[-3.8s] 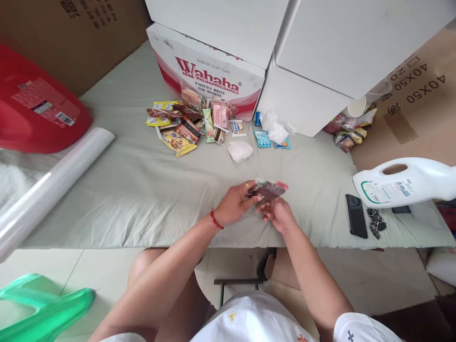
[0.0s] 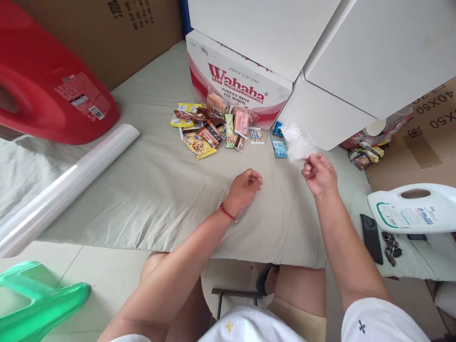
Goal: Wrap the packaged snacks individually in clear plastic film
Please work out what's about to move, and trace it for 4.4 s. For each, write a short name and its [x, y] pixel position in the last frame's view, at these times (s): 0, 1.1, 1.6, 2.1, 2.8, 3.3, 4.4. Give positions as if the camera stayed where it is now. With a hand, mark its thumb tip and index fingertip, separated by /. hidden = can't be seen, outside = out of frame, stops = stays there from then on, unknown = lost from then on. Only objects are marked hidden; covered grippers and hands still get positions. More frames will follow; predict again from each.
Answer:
clear plastic film sheet: [301, 149] [252, 167] [251, 207] [250, 208] [271, 185] [279, 177] [271, 171]
crumpled plastic film piece: hidden [270, 202] [306, 152] [302, 139] stops
left hand: [260, 181]/[260, 180] [252, 166]/[238, 158] [264, 174]/[255, 169] [250, 203]/[246, 196] [270, 175]/[260, 180] [267, 183]/[260, 186] [258, 165]/[250, 167]
right hand: [311, 154]/[314, 158] [288, 202]/[281, 199] [302, 162]/[306, 159] [302, 158]/[303, 160] [271, 192]/[271, 191] [288, 182]/[292, 182] [287, 180]/[277, 192]

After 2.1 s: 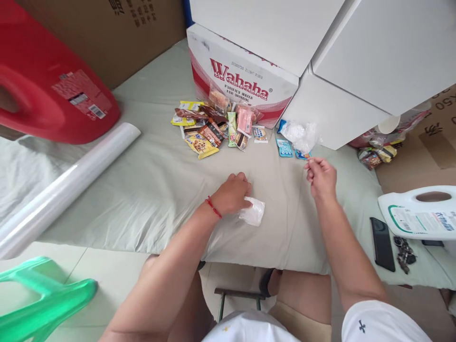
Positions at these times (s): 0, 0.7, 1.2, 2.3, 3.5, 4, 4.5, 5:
clear plastic film sheet: [252, 211] [274, 186] [283, 178] [274, 172] [279, 188] [270, 217] [270, 210] [267, 222]
left hand: [252, 205]/[248, 197] [273, 176]/[263, 180] [270, 185]/[262, 187] [260, 166]/[251, 168] [246, 159]/[239, 161] [256, 170]/[246, 171] [257, 174]/[249, 172] [271, 176]/[266, 183]
right hand: [307, 158]/[308, 160] [274, 194]/[274, 192] [293, 183]/[296, 183] [291, 181]/[280, 193] [304, 227]/[303, 233] [307, 188]/[303, 188] [284, 184]/[283, 187] [266, 203]/[261, 204]

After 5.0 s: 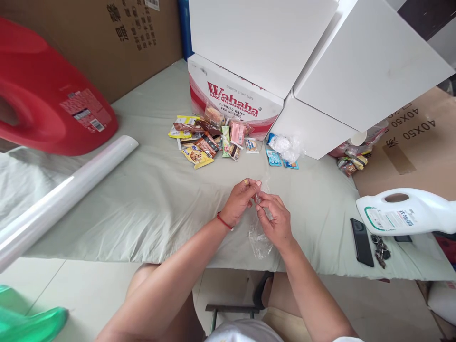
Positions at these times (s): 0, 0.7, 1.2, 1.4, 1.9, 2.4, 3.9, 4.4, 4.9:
clear plastic film sheet: [261, 223] [269, 209] [270, 205] [273, 199] [280, 190] [302, 187] [284, 211] [277, 212] [270, 199]
left hand: [263, 182]/[259, 189] [261, 187]/[257, 192] [257, 187]/[251, 189] [249, 181]/[244, 183] [258, 182]/[254, 187] [261, 188]/[264, 204] [272, 196]/[265, 199] [250, 181]/[246, 184] [246, 179]/[244, 181]
right hand: [260, 207]/[255, 209] [275, 198]/[271, 193] [284, 191]/[285, 194] [297, 195]/[299, 196] [297, 197]/[298, 198] [294, 199]/[297, 197] [302, 232]/[297, 234] [311, 204]/[313, 205] [296, 213]/[298, 207]

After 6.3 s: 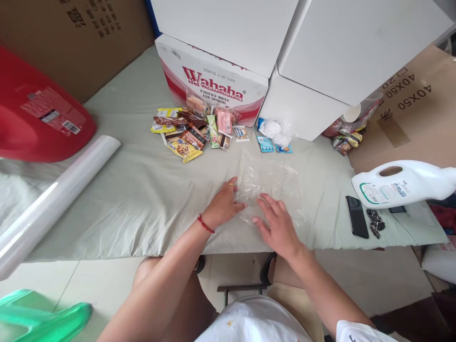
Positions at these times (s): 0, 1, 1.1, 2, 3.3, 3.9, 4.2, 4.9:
light blue snack packet: [265, 144] [265, 144] [265, 144] [265, 144] [259, 138] [261, 137] [262, 141] [274, 179]
blue and orange snack packet: [284, 148] [284, 148] [281, 148] [285, 153] hidden hidden hidden [279, 185]
left hand: [246, 203]/[238, 178] [253, 193]/[248, 178] stops
right hand: [259, 218]/[257, 201] [282, 160]/[284, 161] [278, 150]/[289, 149] [285, 158]/[287, 154] [257, 143]/[269, 138] [258, 145]/[269, 136] [264, 149]/[270, 142] [278, 184]/[271, 177]

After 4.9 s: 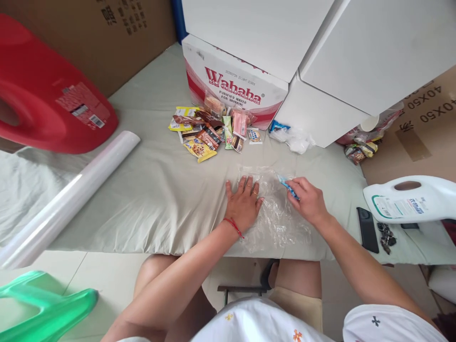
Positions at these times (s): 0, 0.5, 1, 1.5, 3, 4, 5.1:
light blue snack packet: [287, 186] [270, 198] [265, 200] [271, 199] [268, 197] [268, 197] hidden
blue and orange snack packet: [293, 193] [276, 213] hidden hidden hidden hidden hidden
dark blue cookie packet: [279, 126] [279, 126] [279, 126] [279, 126] [282, 191] [273, 196] [277, 199]
left hand: [263, 197]/[260, 184] [258, 194]/[258, 182] [257, 194]/[258, 181] [257, 194]/[258, 181] [252, 192]/[254, 181] [249, 182]/[242, 169] [245, 175]/[234, 163]
right hand: [290, 191]/[284, 183] [279, 211]/[268, 203] [264, 211]/[264, 186] [272, 209]/[265, 192] [284, 190]/[279, 182] [271, 212]/[267, 186] [278, 175]/[275, 162]

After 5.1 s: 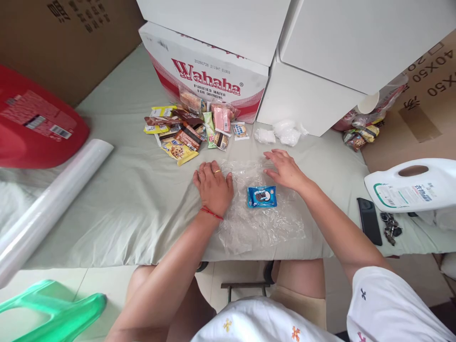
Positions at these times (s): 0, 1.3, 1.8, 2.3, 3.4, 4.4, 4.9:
clear plastic film sheet: [260, 209] [257, 216] [256, 214] [259, 199] [251, 199] [259, 196] [259, 195]
dark blue cookie packet: [262, 197] [262, 197] [260, 199] [259, 194] [252, 198] stops
left hand: [230, 175]/[218, 163] [238, 205]/[236, 207] [244, 208]/[262, 210] [247, 207]/[262, 209] [220, 190]/[221, 182] [250, 207]/[264, 202] [250, 208]/[264, 201]
right hand: [266, 172]/[262, 157] [275, 215]/[268, 213] [274, 237]/[269, 228] [270, 197]/[264, 196] [261, 191]/[261, 189] [285, 185]/[289, 187] [279, 180]/[283, 180]

